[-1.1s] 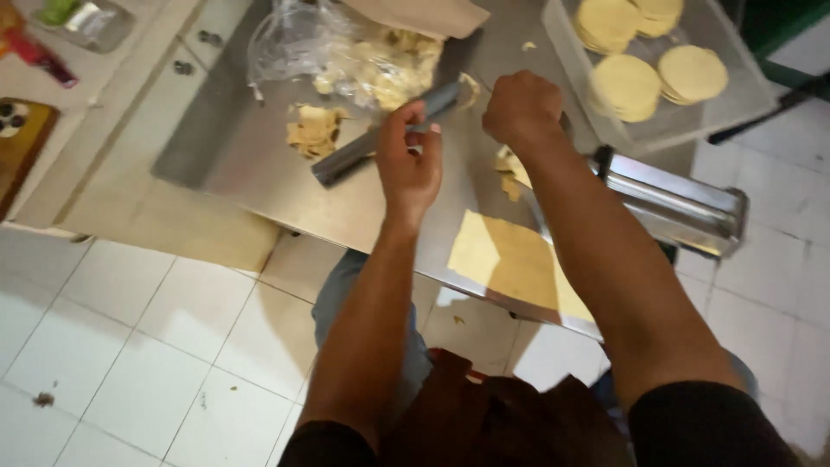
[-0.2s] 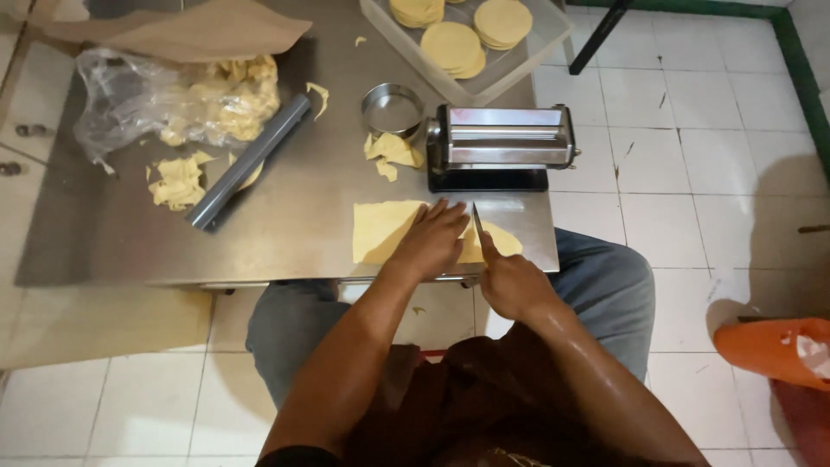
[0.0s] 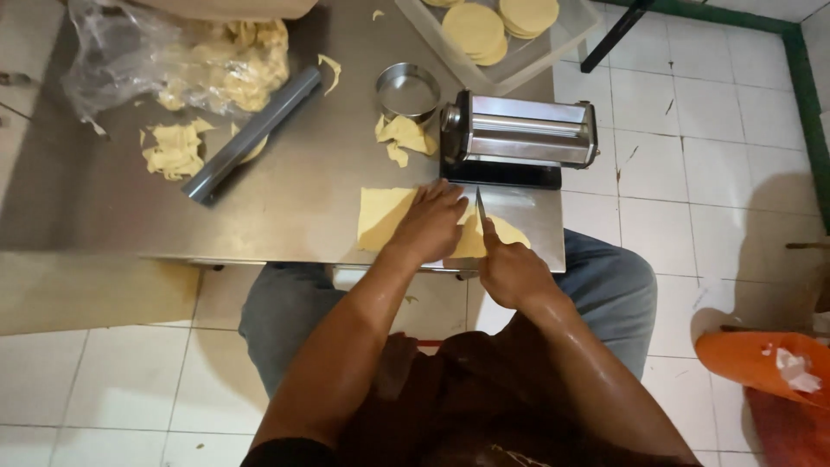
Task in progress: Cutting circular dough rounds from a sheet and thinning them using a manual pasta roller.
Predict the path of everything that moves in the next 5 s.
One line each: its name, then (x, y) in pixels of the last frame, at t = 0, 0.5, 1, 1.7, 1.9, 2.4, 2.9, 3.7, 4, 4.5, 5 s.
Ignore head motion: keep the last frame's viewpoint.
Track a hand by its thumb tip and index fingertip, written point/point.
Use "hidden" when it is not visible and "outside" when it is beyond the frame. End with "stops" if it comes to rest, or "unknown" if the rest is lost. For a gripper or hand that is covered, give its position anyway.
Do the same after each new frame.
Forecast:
yellow-handled knife: (484, 218) (498, 368) (505, 370) (445, 205) (449, 169) (410, 153) (351, 111) stops
large dough sheet: (405, 221) (405, 221) (405, 221) (405, 221) (405, 221) (405, 221) (405, 221) (426, 222) (424, 221) (410, 220) (581, 253)
small rounded dough offcut: (508, 235) (508, 235) (516, 244) (384, 200) (407, 192) (304, 61) stops
left hand: (461, 229)/(466, 203) (475, 234)/(478, 205) (503, 239)/(506, 242) (345, 179)/(345, 167) (404, 210)/(403, 190) (319, 148)/(304, 120) (364, 183)/(355, 173) (387, 206)/(383, 188) (389, 207)/(386, 189) (378, 181)/(375, 159) (510, 264)/(543, 255)
right hand: (486, 262)/(488, 223) (512, 371)/(492, 351) (526, 402)/(499, 355) (461, 240)/(448, 210) (467, 207)/(451, 184) (431, 197)/(419, 158) (430, 211)/(423, 184) (483, 220)/(482, 209) (478, 215)/(480, 208) (461, 229)/(457, 209) (561, 212)/(522, 209)

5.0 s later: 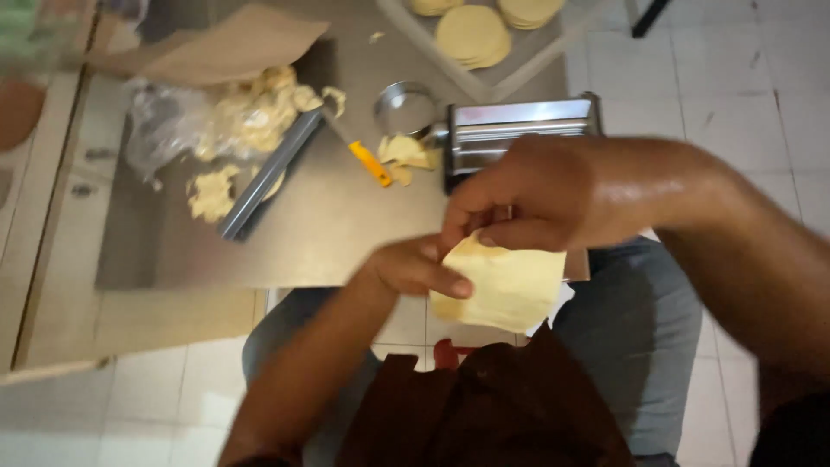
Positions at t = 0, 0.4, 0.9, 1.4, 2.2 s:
large dough sheet: (499, 283) (578, 131) (579, 16) (542, 47) (545, 44)
pasta roller crank handle: hidden (602, 153) (631, 189) (611, 188) (608, 184)
left hand: (462, 289)/(508, 274) (504, 133)/(544, 122) outside/(562, 3) (514, 5)/(526, 16) (539, 0)/(541, 13)
right hand: (475, 241)/(445, 239) (614, 155)/(622, 90) (644, 261)/(643, 260) (587, 225)/(601, 232) (583, 225)/(600, 229)

